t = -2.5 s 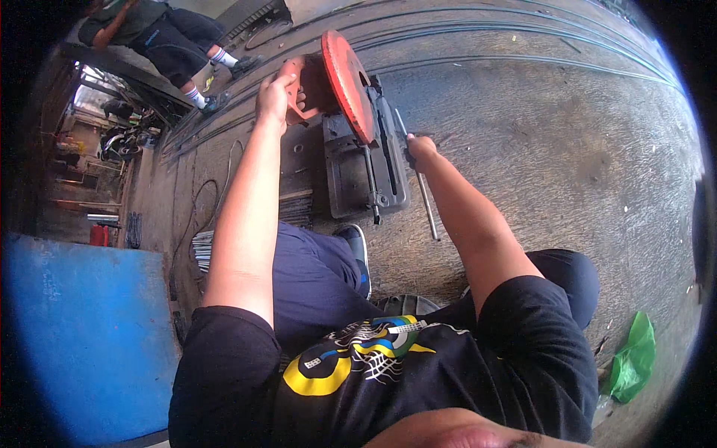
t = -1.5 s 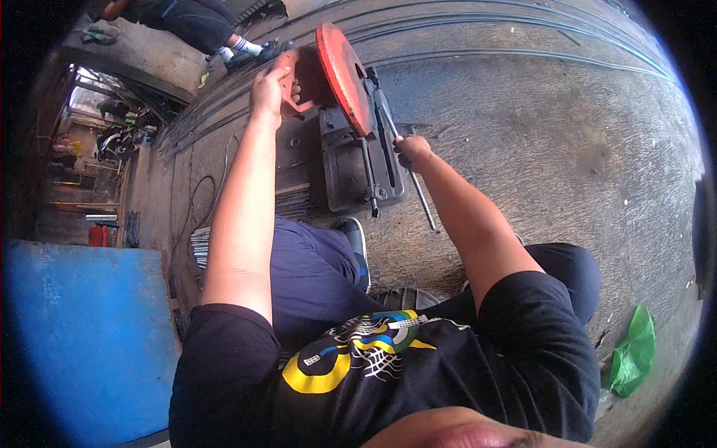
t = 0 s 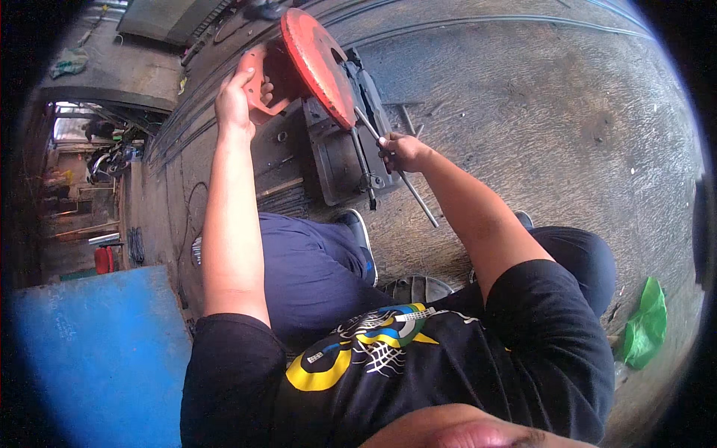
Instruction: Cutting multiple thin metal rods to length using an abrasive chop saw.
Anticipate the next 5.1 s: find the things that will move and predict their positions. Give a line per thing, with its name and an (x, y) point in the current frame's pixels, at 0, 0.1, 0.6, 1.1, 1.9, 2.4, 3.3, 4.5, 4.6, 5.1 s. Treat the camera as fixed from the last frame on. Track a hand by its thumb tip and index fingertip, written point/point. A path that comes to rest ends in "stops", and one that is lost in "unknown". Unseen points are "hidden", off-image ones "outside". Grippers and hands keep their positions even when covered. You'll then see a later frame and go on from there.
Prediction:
short metal rod: (397, 167) (396, 167) (396, 166) (397, 164) (399, 162) (400, 163) (397, 97) stops
right hand: (379, 140)/(379, 145) (378, 141)/(380, 145) (375, 142)/(387, 151) (373, 145)/(386, 152) (377, 138)/(383, 146) (379, 134)/(379, 144) (397, 95)/(396, 95) (394, 93)/(392, 91) stops

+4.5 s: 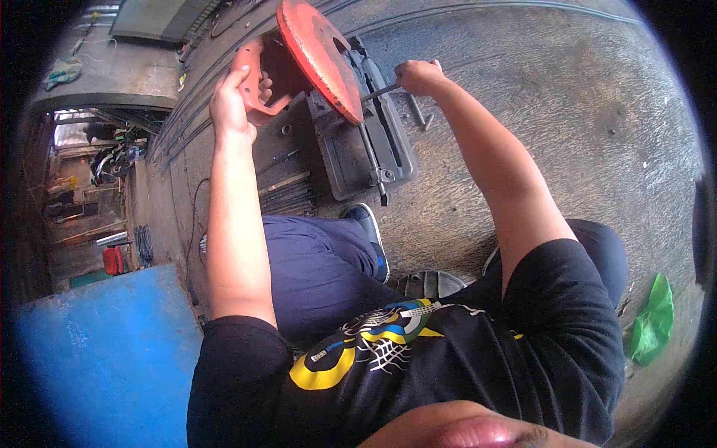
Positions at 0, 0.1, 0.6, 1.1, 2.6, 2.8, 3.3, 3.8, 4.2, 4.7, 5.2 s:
short metal rod: (401, 84) (401, 83) (401, 84) (422, 73) (316, 146) (304, 162) (289, 153) (300, 131) (233, 208) (164, 265) (274, 326)
left hand: (245, 68)/(254, 64) (245, 68)/(254, 64) (244, 68)/(253, 64) (248, 66)/(258, 64) (154, 148)/(215, 108) (125, 172)/(173, 96) (180, 119)/(232, 85) (282, 115)/(295, 115) (192, 187)/(205, 179) (141, 272)/(144, 266) (268, 316)/(270, 320)
right hand: (402, 82)/(400, 80) (403, 82)/(400, 80) (404, 80)/(400, 79) (419, 69)/(421, 69) (333, 188)/(329, 177) (326, 200)/(323, 187) (316, 196)/(313, 181) (311, 160)/(324, 145) (246, 225)/(262, 220) (158, 280)/(169, 266) (202, 297)/(206, 287)

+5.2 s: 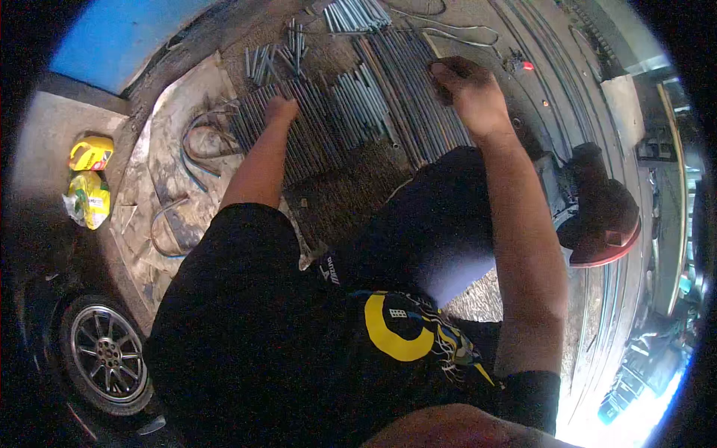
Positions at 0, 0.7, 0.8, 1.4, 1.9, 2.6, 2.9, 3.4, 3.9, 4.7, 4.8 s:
left hand: (295, 101)/(285, 102) (290, 131)/(273, 130) (300, 126)/(283, 122) (612, 167)/(614, 138) (561, 168)/(569, 152) (573, 314)/(590, 289) (618, 320)/(626, 300) (606, 303)/(608, 298) (638, 310)/(636, 302) (630, 308)/(626, 297) (626, 300)/(620, 290)
right hand: (439, 63)/(438, 63) (453, 82)/(455, 79) (465, 79)/(466, 77) (653, 204)/(643, 195) (652, 288)/(651, 281) (560, 402)/(552, 399) outside outside (624, 398)/(622, 393) (655, 342)/(653, 338) (658, 335)/(656, 332)

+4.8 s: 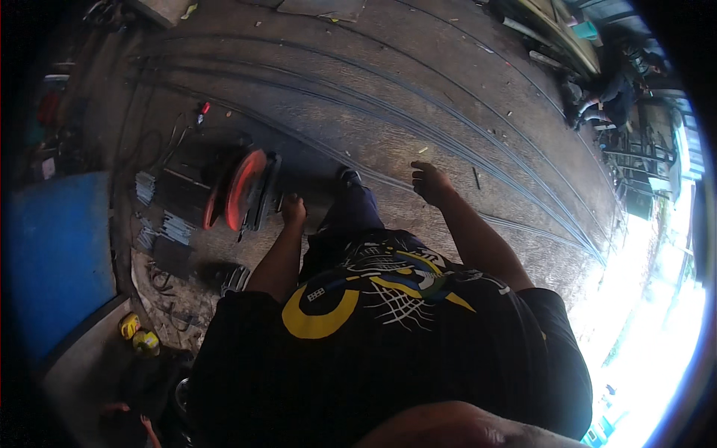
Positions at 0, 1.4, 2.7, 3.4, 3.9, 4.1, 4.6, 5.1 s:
long bent metal rod: (450, 81) (450, 81) (420, 62) (439, 78) (431, 102) (423, 116) (408, 97) (410, 101)
brown cardboard sheet: (322, 8) (322, 8) (322, 8) (322, 8) (322, 8) (322, 8) (322, 8) (333, 67)
left hand: (301, 198)/(294, 196) (397, 42)/(399, 45) (394, 50)/(395, 54) (407, 60)/(407, 62) (396, 83)/(398, 86) (390, 94)/(393, 97) (378, 86)/(375, 95) (333, 58)/(335, 61)
right hand: (418, 165)/(410, 164) (442, 67)/(438, 66) (447, 89)/(443, 87) (470, 105)/(468, 103) (459, 125)/(455, 124) (452, 131)/(447, 133) (413, 91)/(415, 92) (340, 58)/(340, 62)

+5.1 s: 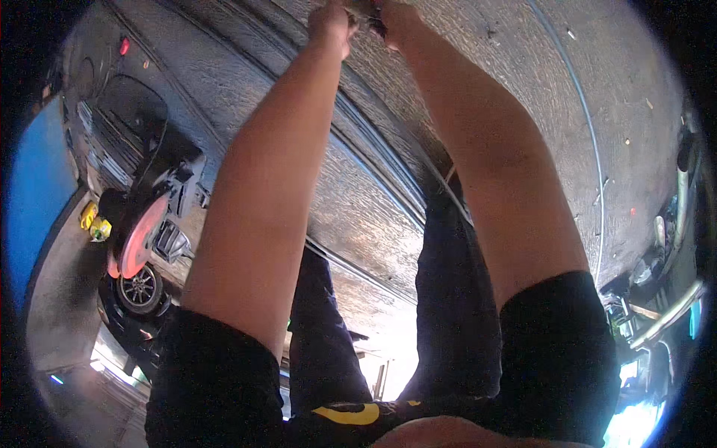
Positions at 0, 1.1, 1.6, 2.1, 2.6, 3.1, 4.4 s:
long bent metal rod: (435, 170) (435, 170) (435, 170) (440, 182) (445, 192) (457, 234) (473, 364)
brown cardboard sheet: (356, 6) (545, 49) (609, 116) (671, 128) stops
left hand: (342, 3)/(349, 8) (575, 144)/(549, 113) (622, 238)/(603, 206) (573, 147)/(557, 125) (415, 150)/(394, 144) (437, 187)/(409, 175) (462, 374)/(454, 357)
right hand: outside/(369, 7) (582, 157)/(573, 147) (608, 242)/(611, 236) (627, 145)/(615, 136) (468, 222)/(469, 224) (482, 267)/(479, 272) (488, 359)/(485, 364)

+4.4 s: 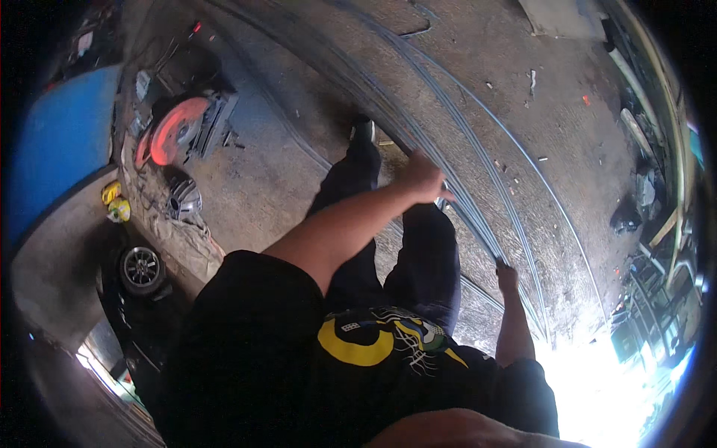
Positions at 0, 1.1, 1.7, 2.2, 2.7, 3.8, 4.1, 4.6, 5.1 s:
long bent metal rod: (468, 218) (408, 324) (361, 350) (341, 340) (340, 319) (326, 272) (312, 268) stops
left hand: (449, 201)/(433, 182) (357, 296)/(356, 294) (330, 323)/(330, 320) (317, 330)/(317, 325) (319, 306)/(318, 302) (323, 269)/(324, 264) (296, 274)/(299, 271) (236, 281)/(240, 285) (181, 260)/(182, 266)
right hand: (497, 259)/(497, 275) (488, 342)/(486, 346) (404, 338)/(405, 345) (383, 344)/(385, 342) (371, 324)/(377, 328) (332, 272)/(331, 272) (323, 279)/(322, 278) (266, 273)/(267, 274) (189, 252)/(191, 252)

